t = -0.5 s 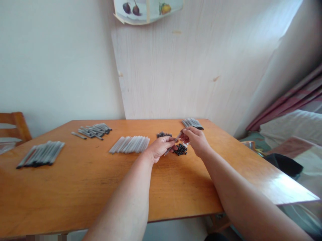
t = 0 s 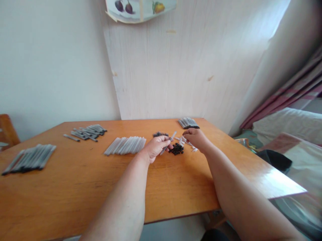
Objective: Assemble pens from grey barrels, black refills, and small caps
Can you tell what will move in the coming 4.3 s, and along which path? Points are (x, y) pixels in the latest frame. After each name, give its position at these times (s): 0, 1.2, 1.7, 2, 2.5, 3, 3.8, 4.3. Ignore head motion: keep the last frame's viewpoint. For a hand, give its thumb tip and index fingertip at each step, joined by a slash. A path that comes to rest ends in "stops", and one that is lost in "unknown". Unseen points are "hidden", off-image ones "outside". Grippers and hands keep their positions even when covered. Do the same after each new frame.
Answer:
right hand: (185, 137)/(183, 137) (188, 150)/(184, 148) (187, 150)/(186, 150) (185, 144)/(186, 144) (185, 132)/(183, 130) (183, 132)/(184, 132) stops

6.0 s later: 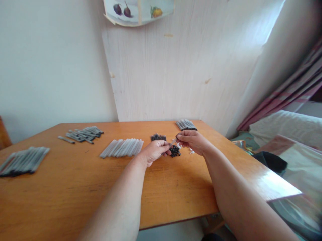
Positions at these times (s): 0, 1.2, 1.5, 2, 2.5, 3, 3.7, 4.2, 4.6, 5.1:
right hand: (178, 137)/(178, 139) (179, 131)/(182, 141) (179, 133)/(177, 135) (177, 134)/(182, 141) (180, 129)/(181, 139) (178, 134)/(179, 138) (178, 133)/(180, 138) (177, 133)/(180, 139) (178, 132)/(180, 138) (179, 131)/(180, 137)

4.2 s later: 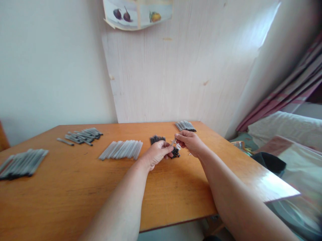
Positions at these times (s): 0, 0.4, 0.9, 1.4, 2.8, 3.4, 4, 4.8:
grey translucent pen barrel: (169, 149) (168, 150) (169, 150) (169, 149) (169, 149) (164, 143) (162, 142) (150, 136)
small black pen cap: (176, 137) (176, 137) (177, 137) (176, 136) (176, 136) (166, 129) (163, 128) (141, 126)
left hand: (175, 147)/(172, 148) (174, 147)/(173, 150) (174, 146)/(174, 150) (174, 146)/(175, 150) (174, 149)/(172, 150) (167, 142)/(166, 143) (166, 142)/(165, 143) (153, 133)/(152, 136)
right hand: (176, 134)/(179, 140) (177, 134)/(179, 139) (178, 132)/(179, 139) (178, 133)/(179, 138) (178, 133)/(179, 139) (181, 146)/(181, 146) (181, 145)/(183, 148) (169, 147)/(170, 148)

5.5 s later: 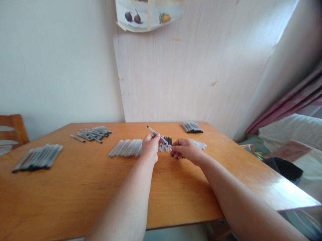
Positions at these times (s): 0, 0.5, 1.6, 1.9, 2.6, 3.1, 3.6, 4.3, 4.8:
grey translucent pen barrel: (158, 137) (161, 137) (161, 138) (161, 138) (161, 138) (162, 136) (169, 137) (173, 142) (191, 123)
small black pen cap: (148, 127) (151, 127) (149, 131) (149, 132) (150, 132) (153, 127) (174, 130) hidden hidden
left hand: (161, 134)/(160, 135) (163, 135)/(162, 136) (164, 136)/(163, 138) (165, 136)/(163, 139) (165, 136)/(164, 138) (166, 135)/(165, 137) (171, 142)/(171, 141) (168, 144)/(169, 139) (165, 141)/(164, 136)
right hand: (172, 149)/(173, 150) (172, 148)/(173, 149) (173, 145)/(173, 147) (173, 145)/(174, 148) (173, 145)/(174, 148) (170, 148)/(170, 149) (181, 136)/(181, 138) (180, 143)/(183, 147) (196, 128)/(196, 132)

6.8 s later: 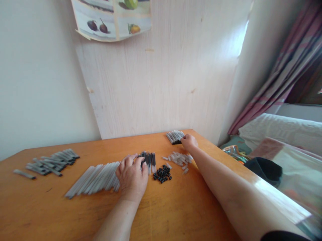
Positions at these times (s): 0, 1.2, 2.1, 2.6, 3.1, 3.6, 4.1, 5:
left hand: (144, 164)/(143, 160) (143, 164)/(143, 160) (143, 164)/(143, 160) (143, 164)/(143, 160) (142, 164)/(143, 160) (141, 164)/(143, 159) (135, 161)/(137, 155) (123, 173)/(123, 175)
right hand: (182, 140)/(183, 141) (182, 141)/(180, 140) (180, 141)/(182, 141) (180, 140)/(182, 140) (185, 141)/(183, 140) (180, 142)/(179, 142) (169, 151)/(168, 148) (161, 160)/(159, 158)

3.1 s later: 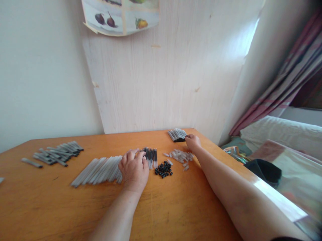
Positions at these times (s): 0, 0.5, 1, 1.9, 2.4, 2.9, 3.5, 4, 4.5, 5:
grey translucent pen barrel: hidden hidden hidden hidden (132, 166) (132, 160) (134, 154) (132, 148) (130, 148) (129, 149)
left hand: (144, 159)/(145, 155) (143, 159)/(146, 154) (138, 156)/(139, 150) (126, 166)/(125, 169) (127, 169)/(127, 169) (131, 163)/(130, 166) (135, 155)/(138, 149) (134, 148)/(134, 146) unknown
right hand: (186, 139)/(185, 139) (182, 140)/(180, 140) (171, 147)/(170, 145) (163, 156)/(161, 154) (163, 156)/(161, 154) (164, 156)/(161, 154) (168, 153)/(166, 152) (171, 151)/(169, 150) (166, 156)/(166, 157) (160, 159)/(161, 161)

